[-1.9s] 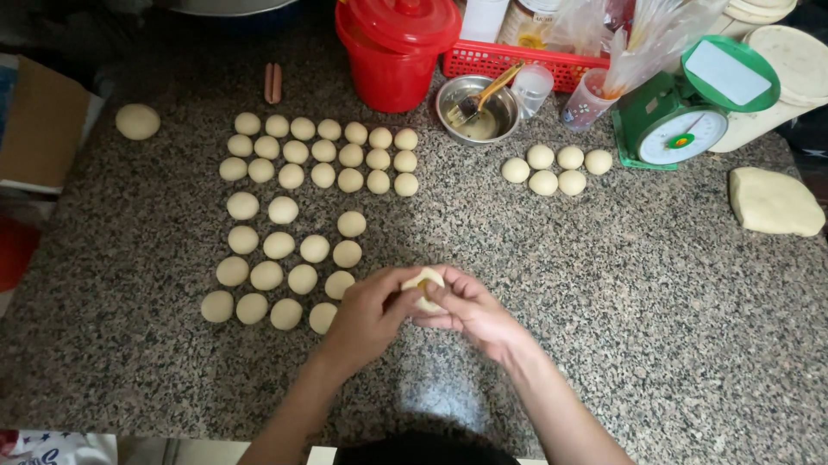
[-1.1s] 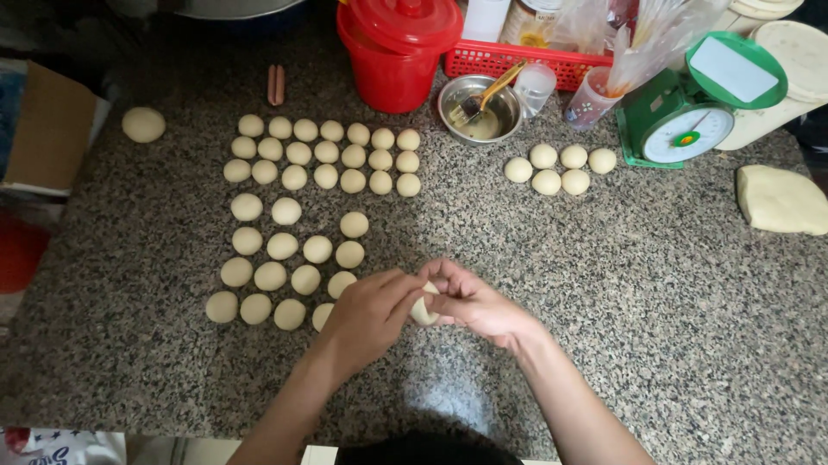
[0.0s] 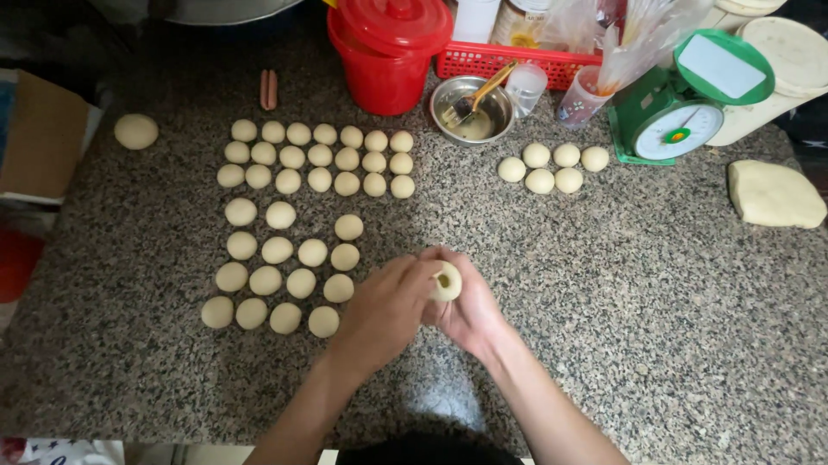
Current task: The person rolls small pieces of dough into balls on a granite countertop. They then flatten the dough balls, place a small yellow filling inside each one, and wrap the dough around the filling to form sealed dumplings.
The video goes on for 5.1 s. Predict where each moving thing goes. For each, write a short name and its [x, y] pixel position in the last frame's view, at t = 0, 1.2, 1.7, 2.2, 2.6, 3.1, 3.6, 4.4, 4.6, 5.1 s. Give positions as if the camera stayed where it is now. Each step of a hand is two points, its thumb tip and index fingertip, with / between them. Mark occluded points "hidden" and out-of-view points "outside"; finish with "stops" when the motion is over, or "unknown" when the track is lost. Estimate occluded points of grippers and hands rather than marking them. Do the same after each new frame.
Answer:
dough ball with yellow filling: [444, 280] [443, 276] [433, 278] [436, 280] [429, 284] [425, 278] [429, 281] [430, 278] [430, 268] [396, 261]
left hand: [441, 292]/[441, 259] [444, 291]/[442, 281] [439, 294]/[429, 284] [433, 296]/[426, 296] [430, 290]/[424, 280] [427, 285]/[418, 295] [428, 279]/[433, 274] [432, 272]/[426, 269] [434, 284]/[433, 255] [410, 264]/[403, 232]
right hand: [446, 249]/[424, 256] [460, 245]/[420, 253] [448, 236]/[408, 243] [450, 237]/[415, 252] [427, 249]/[399, 250] [431, 253]/[397, 244] [440, 241]/[401, 247] [427, 243]/[412, 220] [450, 232]/[413, 219] [398, 265]/[393, 249]

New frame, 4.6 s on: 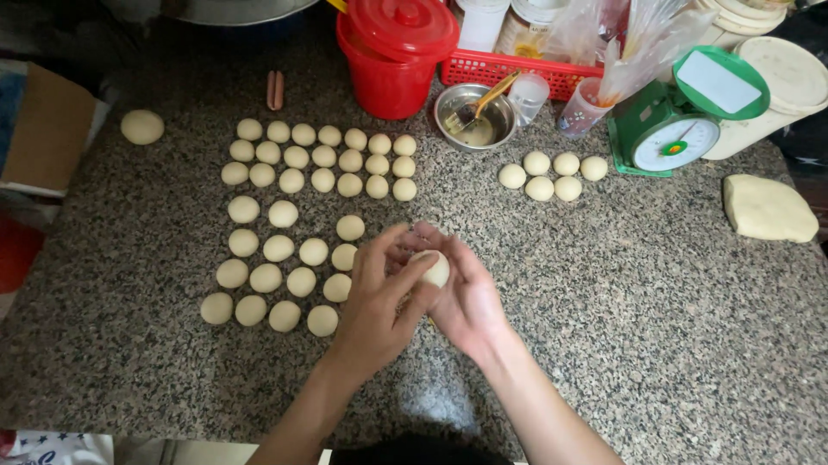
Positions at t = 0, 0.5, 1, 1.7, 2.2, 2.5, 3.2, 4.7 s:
dough ball with yellow filling: [431, 269] [397, 262] [358, 238] [321, 214] stops
pale dough ball: [349, 227] [349, 227] [349, 227] [349, 227] [354, 221] [388, 239] [407, 265] [475, 268]
left hand: [435, 284]/[434, 256] [412, 265]/[406, 233] [381, 258]/[377, 253] [329, 215]/[319, 195] [355, 234]/[357, 224] [394, 253]/[397, 221] [400, 230]/[410, 251] [435, 302]/[432, 284]
right hand: [451, 234]/[415, 221] [399, 266]/[394, 251] [393, 245]/[349, 265] [425, 245]/[414, 248] [440, 253]/[427, 253] [423, 254]/[423, 241] [398, 268]/[406, 257] [479, 267]/[476, 267]

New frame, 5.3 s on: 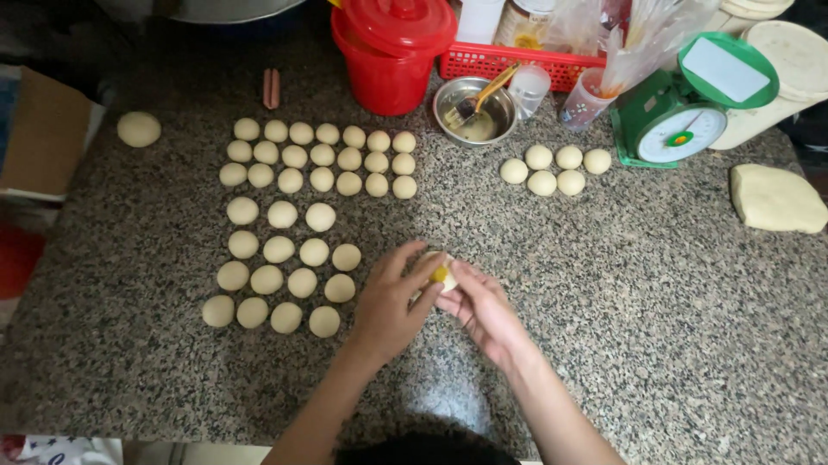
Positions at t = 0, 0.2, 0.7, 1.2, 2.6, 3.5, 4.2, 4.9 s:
pale dough ball: [440, 274] [440, 275] [432, 282] [429, 299] [449, 284] [445, 279] stops
small yellow filling ball: [440, 274] [437, 276] [432, 287] [427, 299] [452, 283] hidden hidden hidden
left hand: [440, 282]/[444, 250] [435, 292]/[445, 255] [422, 289]/[427, 266] [418, 284]/[429, 271] [439, 286]/[447, 282] [454, 292]/[448, 254] [437, 291]/[444, 289] [453, 281]/[443, 279]
right hand: [451, 265]/[438, 266] [440, 280]/[435, 264] [432, 278]/[430, 259] [425, 292]/[413, 270] [446, 243]/[422, 260] [449, 252]/[424, 240] [463, 242]/[422, 235] [449, 240]/[439, 220]

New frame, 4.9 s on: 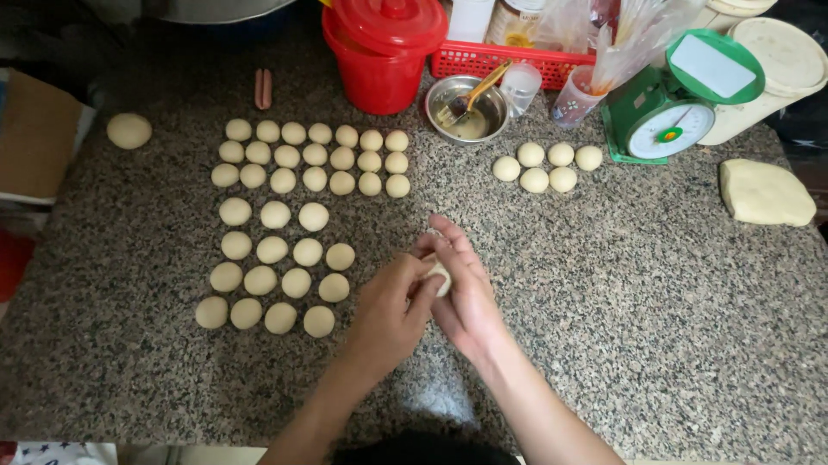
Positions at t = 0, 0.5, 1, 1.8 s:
pale dough ball: [437, 276] [438, 274] [422, 258] hidden
left hand: [445, 280]/[435, 278] [448, 279]/[438, 276] [426, 268]/[418, 238] [397, 252]/[402, 245]
right hand: [440, 239]/[430, 218] [441, 236]/[417, 225] [453, 240]/[421, 229] [403, 272]/[386, 265]

